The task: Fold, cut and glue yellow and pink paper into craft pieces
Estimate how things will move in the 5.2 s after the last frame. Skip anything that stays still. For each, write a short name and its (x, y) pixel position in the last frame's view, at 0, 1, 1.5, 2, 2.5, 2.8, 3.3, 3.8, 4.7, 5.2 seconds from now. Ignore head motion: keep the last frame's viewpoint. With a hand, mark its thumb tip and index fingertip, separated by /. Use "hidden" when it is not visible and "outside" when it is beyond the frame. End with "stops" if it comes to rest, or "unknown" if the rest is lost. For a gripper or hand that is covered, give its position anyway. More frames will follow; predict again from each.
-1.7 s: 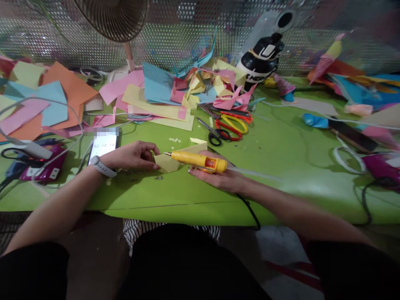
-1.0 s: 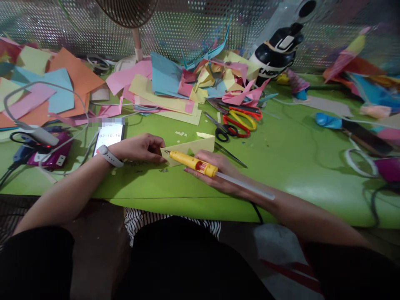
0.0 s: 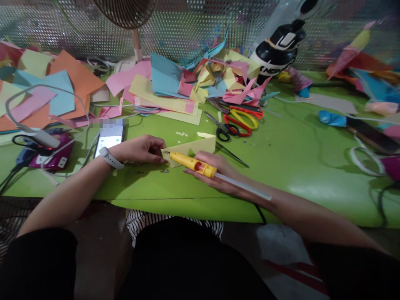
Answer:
yellow hot glue gun: (195, 165) (200, 171) (200, 171) (201, 169) (206, 166) (216, 157) (215, 154) (207, 160) stops
yellow paper sunglasses: (189, 148) (189, 150) (189, 150) (189, 150) (189, 150) (178, 155) (201, 142) stops
smartphone with lit screen: (111, 138) (111, 138) (109, 147) (109, 135) (115, 118) (117, 115) stops
left hand: (167, 164)/(165, 160) (123, 187)/(114, 159) (122, 174)/(87, 142) (116, 155)/(86, 122) (125, 136)/(112, 115) (163, 162)/(167, 153) (175, 158)/(179, 145) (175, 157)/(173, 154) stops
right hand: (186, 172)/(199, 172) (190, 177)/(200, 177) (191, 177)/(199, 177) (191, 176)/(199, 177) (195, 173)/(203, 173) (198, 166)/(208, 165) (203, 165)/(207, 162) (202, 166)/(204, 164) (198, 167)/(204, 166) (196, 168)/(205, 167)

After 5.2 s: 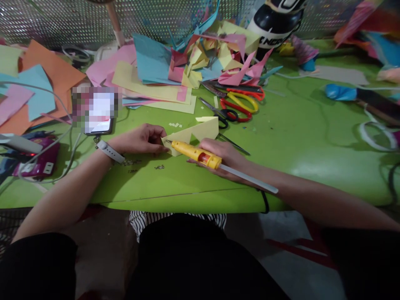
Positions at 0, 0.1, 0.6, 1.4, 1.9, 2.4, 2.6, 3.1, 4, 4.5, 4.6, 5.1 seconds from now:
yellow hot glue gun: (198, 155) (198, 154) (204, 152) (272, 123) stops
yellow paper sunglasses: (191, 133) (191, 133) (191, 130) (186, 134) (186, 137) (183, 138) (184, 139) (185, 143) (183, 142) (183, 139) stops
metal tweezers: (235, 145) (235, 145) (235, 145) (235, 145) (226, 128) (229, 131) (235, 120) (243, 125) (210, 121) (212, 113) (212, 111) (211, 108)
left hand: (168, 154)/(165, 149) (168, 153)/(165, 148) (167, 153)/(164, 148) (162, 154)/(156, 150) (161, 157)/(161, 153) (161, 157)/(159, 153) (161, 157)/(156, 153) (162, 161)/(158, 156) (161, 159)/(160, 154) (162, 156)/(159, 153) stops
right hand: (191, 162)/(201, 160) (190, 163)/(200, 160) (199, 159)/(202, 156) (275, 119)/(277, 107) (229, 133)/(230, 132) (227, 130)/(227, 131) (233, 120)/(231, 122) (237, 115)/(220, 107) (193, 127)/(187, 124) (193, 127)/(192, 120) (194, 125)/(192, 119) (195, 122)/(192, 119)

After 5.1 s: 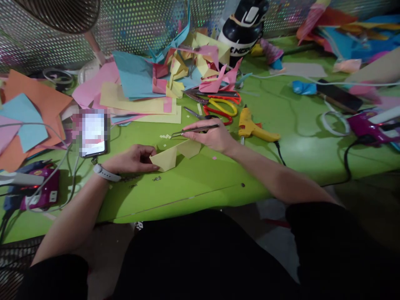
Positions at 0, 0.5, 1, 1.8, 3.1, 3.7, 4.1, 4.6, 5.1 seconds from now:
yellow paper sunglasses: (176, 152) (176, 152) (176, 153) (174, 162) (176, 160) (175, 160) (175, 159) (174, 154) (178, 154)
metal tweezers: (195, 130) (195, 133) (194, 133) (129, 137) (118, 130) (116, 131) (136, 129) (192, 142) (191, 182)
tiny yellow paper cutout: hidden hidden hidden hidden hidden hidden (127, 142) (157, 142) (159, 162)
left hand: (160, 170)/(155, 166) (160, 170)/(157, 166) (160, 170)/(155, 165) (159, 178)/(150, 171) (159, 178)/(158, 172) (159, 178)/(155, 173) (159, 177)/(154, 172) (160, 171)/(156, 166) (161, 172)/(157, 167)
right hand: (183, 136)/(181, 133) (182, 139)/(180, 135) (182, 138)/(180, 136) (118, 149)/(116, 146) (113, 140)/(116, 139) (114, 141)/(115, 140) (129, 138)/(131, 139) (175, 149)/(171, 147) (180, 179)/(173, 180)

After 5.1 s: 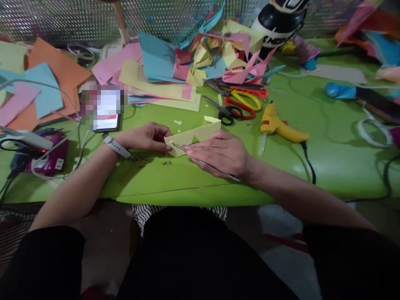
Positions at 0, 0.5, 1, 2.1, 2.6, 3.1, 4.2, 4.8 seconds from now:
yellow paper sunglasses: (193, 136) (193, 136) (192, 135) (160, 80) (158, 103) (160, 113) stops
metal tweezers: (206, 163) (227, 146) (208, 159) (246, 131) (222, 142) (209, 148) stops
pink paper sheet: (114, 64) (114, 64) (114, 64) (114, 64) (114, 64) (114, 64) (118, 58) (87, 39)
tiny yellow paper cutout: (171, 143) (174, 160) (174, 159) (197, 124) hidden hidden hidden hidden
left hand: (171, 154)/(167, 149) (172, 152)/(169, 148) (172, 151)/(169, 149) (142, 106)/(136, 102) (144, 120)/(139, 116) (139, 122)/(137, 117) (112, 81)/(102, 70) (49, 17)/outside
right hand: (193, 160)/(186, 158) (206, 151)/(200, 148) (195, 162)/(189, 160) (227, 133)/(222, 126) (222, 135)/(208, 134) (206, 93)/(193, 93) (183, 98)/(185, 100) unknown

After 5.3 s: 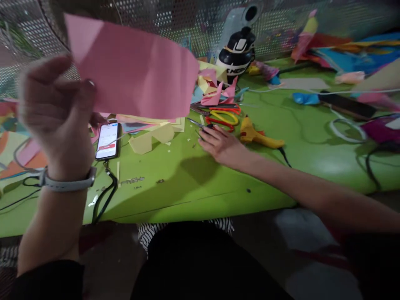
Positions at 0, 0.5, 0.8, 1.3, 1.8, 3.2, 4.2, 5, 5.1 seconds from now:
pink paper sheet: (135, 123) (183, 156) (179, 173) (183, 162) (183, 163) (180, 162) (184, 161) stops
right hand: (204, 151)/(194, 145) (207, 164)/(197, 151) (207, 175)/(192, 174) (205, 170)/(196, 164) (196, 169)/(202, 168) (203, 169)/(209, 169) stops

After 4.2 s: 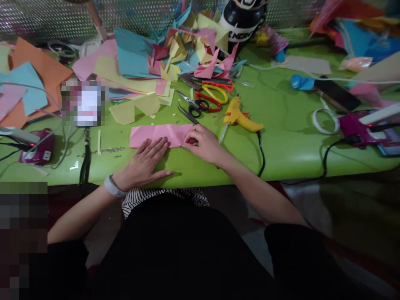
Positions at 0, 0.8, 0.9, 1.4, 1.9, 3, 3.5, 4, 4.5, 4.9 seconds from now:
left hand: (172, 175)/(172, 143) (157, 142)/(154, 144) (158, 142)/(154, 144) (153, 146)/(176, 141) (153, 146)/(176, 142) (155, 148)/(175, 143) (156, 149)/(176, 143) (131, 149)/(151, 141) (134, 144)/(133, 147) (130, 145)/(131, 141)
right hand: (182, 145)/(185, 146) (182, 144)/(185, 145) (182, 145)/(186, 145) (185, 143)/(190, 146) (190, 142)/(194, 144) (174, 164)/(184, 140) (171, 166)/(178, 141) stops

